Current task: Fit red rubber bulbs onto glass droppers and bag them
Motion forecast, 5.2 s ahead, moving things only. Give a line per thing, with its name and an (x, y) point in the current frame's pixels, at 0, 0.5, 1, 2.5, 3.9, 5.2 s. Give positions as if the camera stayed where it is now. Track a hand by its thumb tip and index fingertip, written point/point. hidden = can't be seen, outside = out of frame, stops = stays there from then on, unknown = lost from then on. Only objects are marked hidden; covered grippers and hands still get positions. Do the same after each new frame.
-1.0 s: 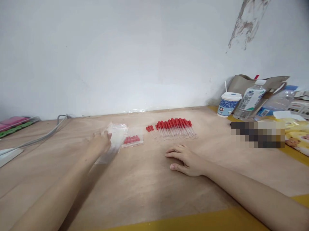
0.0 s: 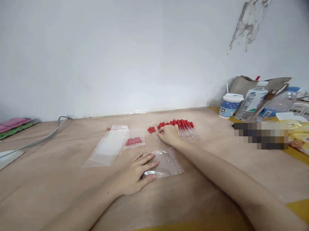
glass dropper with red bulb: (155, 134) (157, 128) (182, 142) (162, 167) stops
glass dropper with red bulb: (153, 135) (153, 135) (153, 135) (153, 135) (180, 139) (162, 164)
left hand: (154, 177)/(160, 161) (153, 177)/(159, 162) (153, 177)/(158, 162) (154, 178)/(153, 167) (152, 173)/(157, 160) (152, 172)/(154, 155)
right hand: (159, 133)/(160, 134) (157, 128)/(159, 131) (180, 141)/(186, 131) (176, 165)/(176, 166) (178, 137)/(184, 124) (175, 160)/(175, 162)

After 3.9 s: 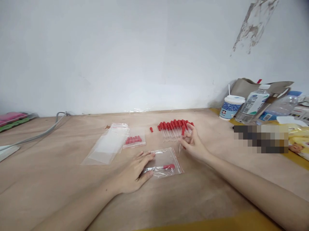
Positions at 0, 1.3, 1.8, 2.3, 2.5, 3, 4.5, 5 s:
glass dropper with red bulb: (182, 139) (162, 164) stops
glass dropper with red bulb: (153, 135) (153, 135) (153, 135) (157, 130) (180, 133) (183, 147) (162, 161) (162, 161)
left hand: (152, 173)/(157, 159) (152, 171)/(154, 155) (151, 170)/(157, 160) (150, 169)/(156, 159) (151, 170)/(156, 158) (151, 171)/(155, 152) stops
right hand: (179, 137)/(185, 125) (175, 160)/(175, 162) (164, 135)/(163, 136) (154, 129)/(156, 118) (177, 129)/(181, 118) (187, 141)/(189, 141) (166, 121)/(166, 123) (173, 116)/(173, 117)

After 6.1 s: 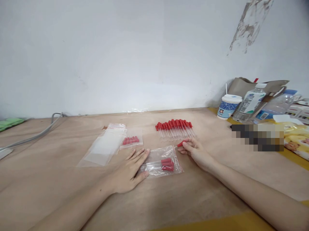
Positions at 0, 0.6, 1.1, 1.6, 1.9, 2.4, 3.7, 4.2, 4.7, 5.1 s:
clear zip bag: (161, 161) (161, 162) hidden hidden hidden (162, 163) (163, 163) (162, 164) (162, 163) (172, 155)
glass dropper with red bulb: (161, 169) (161, 169) (161, 169) (161, 169) (161, 169) (161, 169) (161, 169) (161, 169) (161, 169) (172, 162)
glass dropper with red bulb: (161, 166) (161, 166) (161, 166) (161, 166) (161, 166) (161, 166) (161, 166) (161, 166) (161, 166) (171, 158)
glass dropper with red bulb: (160, 162) (160, 162) (160, 162) (160, 162) (160, 162) (160, 162) (160, 162) (160, 162) (160, 162) (170, 155)
glass dropper with red bulb: (176, 148) (160, 158) (159, 159) (159, 159) (159, 159) (159, 159) (159, 159) (159, 159) (159, 159) (169, 153)
glass dropper with red bulb: hidden hidden hidden hidden hidden (189, 137) (175, 153) (163, 156) (159, 156) (168, 149)
right hand: (182, 141)/(184, 142) (172, 153)/(171, 155) (174, 128)/(174, 131) (171, 127)/(172, 127) (171, 126)/(172, 128) (185, 131)/(188, 135) (179, 153)/(183, 149) (174, 153)/(173, 154) (174, 147)/(173, 148) (179, 145)/(178, 147)

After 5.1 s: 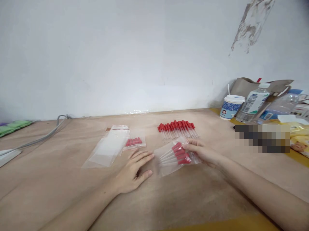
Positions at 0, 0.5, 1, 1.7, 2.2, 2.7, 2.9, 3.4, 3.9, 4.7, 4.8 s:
clear zip bag: (175, 157) (147, 134) (136, 136) stops
clear zip bag: hidden (103, 149) (105, 143) (156, 168) (162, 166) (163, 165) (163, 163) (163, 161) (162, 161) (165, 162) (165, 162)
glass dropper with red bulb: hidden hidden (168, 132) (169, 129) (188, 144) (188, 147) (184, 148) (178, 162) (168, 164) stops
left hand: (151, 172)/(156, 157) (119, 145)/(112, 142) (113, 136)/(113, 134) (152, 170)/(159, 169) (153, 174)/(159, 163) (154, 172)/(161, 162) (153, 170)/(161, 161) (154, 174)/(161, 159) (154, 174)/(161, 161) (152, 170)/(158, 158) (151, 169)/(157, 163)
right hand: (182, 146)/(181, 148) (146, 131)/(147, 130) (166, 132)/(166, 134) (166, 127)/(168, 129) (185, 142)/(194, 129) (184, 142)/(191, 133) (187, 142)/(188, 140) (188, 166)/(187, 160) (177, 164)/(173, 165) (178, 156)/(181, 152) (180, 151)/(182, 149)

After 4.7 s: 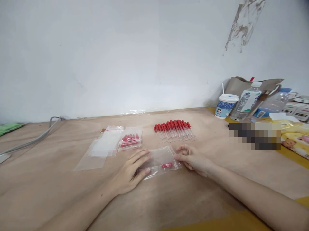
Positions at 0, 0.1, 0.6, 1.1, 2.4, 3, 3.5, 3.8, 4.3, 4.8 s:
glass dropper with red bulb: hidden hidden (171, 129) (177, 126) (176, 158) (175, 155) (166, 159) (166, 158) (161, 158) (161, 163)
right hand: (173, 156)/(177, 151) (175, 150)/(177, 149) (172, 131)/(171, 130) (176, 127)/(176, 130) (181, 160)/(179, 157) (179, 158)/(181, 155) (175, 150)/(174, 158) (168, 162)/(173, 159) (174, 153)/(179, 156) (174, 152)/(178, 155)

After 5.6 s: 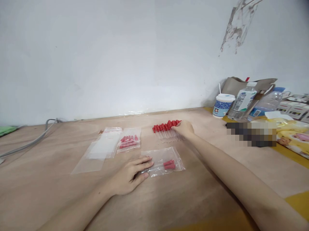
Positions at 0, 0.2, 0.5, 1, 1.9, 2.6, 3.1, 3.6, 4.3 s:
glass dropper with red bulb: (179, 129) (179, 129) (181, 127) (189, 147) (173, 160) (163, 160) stops
glass dropper with red bulb: hidden hidden hidden hidden hidden hidden (172, 128) (193, 133) (186, 146)
right hand: (173, 128)/(176, 130) (175, 127)/(176, 129) (179, 126)/(180, 130) (185, 143)/(192, 138) (180, 157)/(179, 156) (181, 139)/(182, 140) (170, 124)/(171, 125) (192, 124)/(198, 123) (189, 141)/(192, 141)

